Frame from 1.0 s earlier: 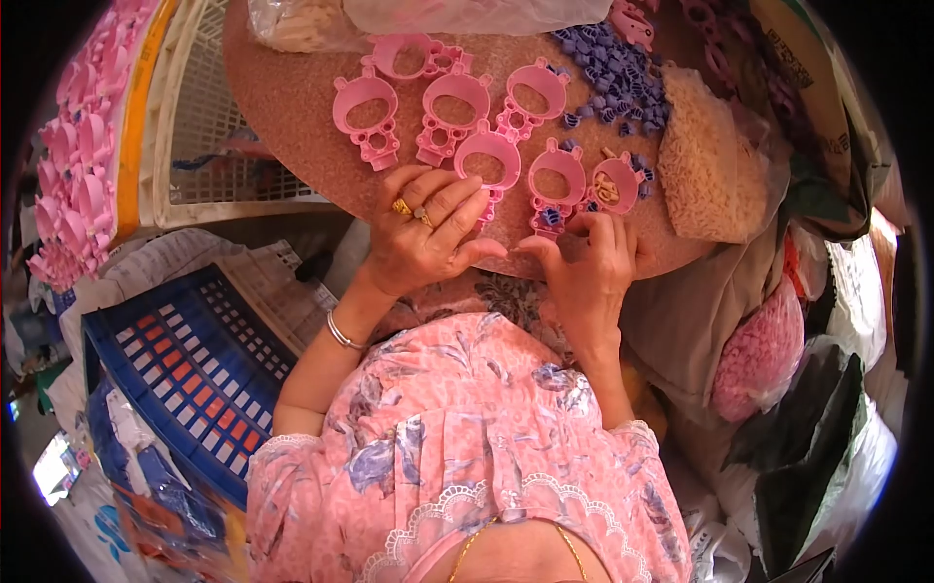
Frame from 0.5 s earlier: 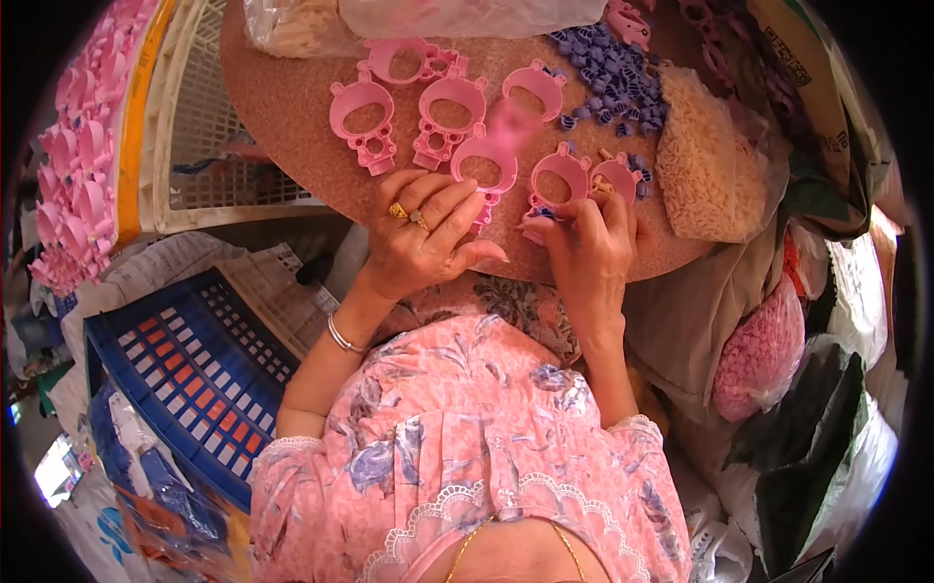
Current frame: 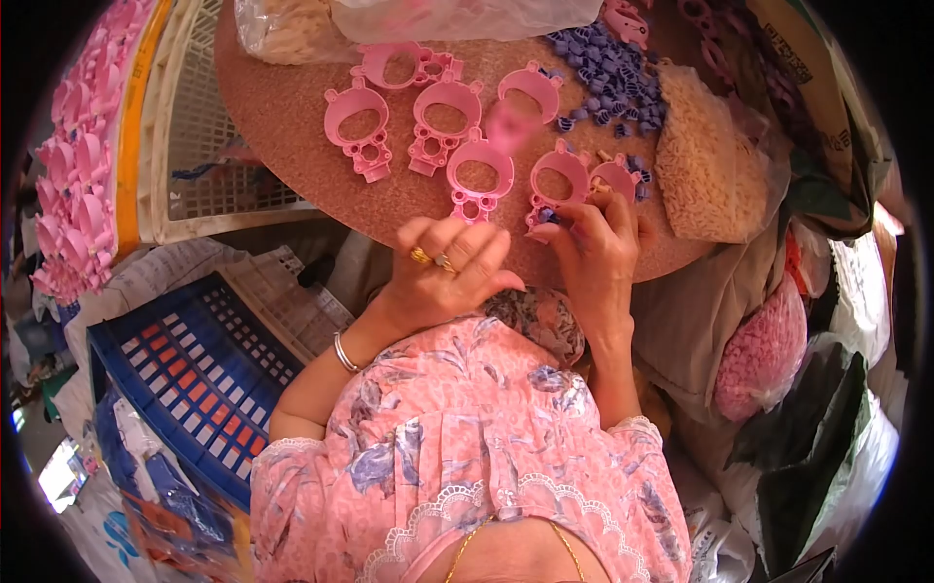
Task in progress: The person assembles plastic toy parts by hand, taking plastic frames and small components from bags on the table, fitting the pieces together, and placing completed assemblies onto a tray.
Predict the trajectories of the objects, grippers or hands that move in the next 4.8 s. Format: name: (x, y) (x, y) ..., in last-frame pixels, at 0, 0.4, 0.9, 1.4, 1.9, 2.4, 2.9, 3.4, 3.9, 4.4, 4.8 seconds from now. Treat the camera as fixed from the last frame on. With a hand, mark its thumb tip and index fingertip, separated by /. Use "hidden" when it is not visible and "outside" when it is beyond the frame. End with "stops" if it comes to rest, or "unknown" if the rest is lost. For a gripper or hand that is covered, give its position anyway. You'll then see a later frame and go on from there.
pink plastic toy frame: (479, 181) (479, 181) (480, 175) (478, 185) (475, 200) (475, 199) (470, 200) (472, 197) (473, 191) (478, 201) (485, 204)
small blue plastic component: hidden hidden hidden (569, 125) (520, 181) (464, 206) (449, 222) (455, 223) stops
left hand: (511, 279)/(502, 238) (520, 276)/(518, 244) (539, 236)/(537, 202) (521, 267)/(507, 232) (483, 250)/(464, 233) (454, 241)/(445, 211) (451, 245)/(425, 219) (458, 247)/(435, 229) (460, 242)/(436, 233) (460, 244)/(435, 227) (477, 258)/(427, 219)
right hand: (541, 228)/(564, 209) (539, 228)/(560, 209) (600, 204)/(606, 193) (583, 143)/(586, 126) (511, 206)/(523, 176) (459, 223)/(478, 196) (450, 236)/(466, 200) (472, 230)/(473, 217) (471, 218)/(482, 216) (575, 158)/(579, 144) (571, 132)/(576, 116)

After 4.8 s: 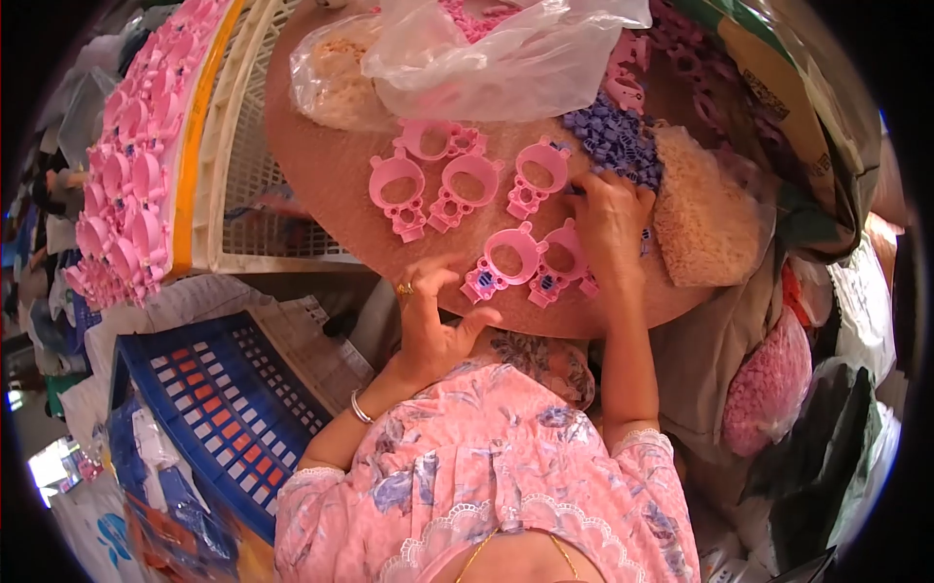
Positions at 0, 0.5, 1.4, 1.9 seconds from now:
small blue plastic component: (574, 188) (526, 225) (525, 194) (525, 194)
small blue plastic component: hidden hidden (610, 175) (566, 165)
left hand: (498, 308)/(457, 273) (507, 326)/(468, 277) (480, 278)/(442, 254) (449, 239)/(436, 204)
right hand: (577, 198)/(581, 184) (523, 240)/(537, 216) (620, 189)/(615, 168) (564, 177)/(568, 161)

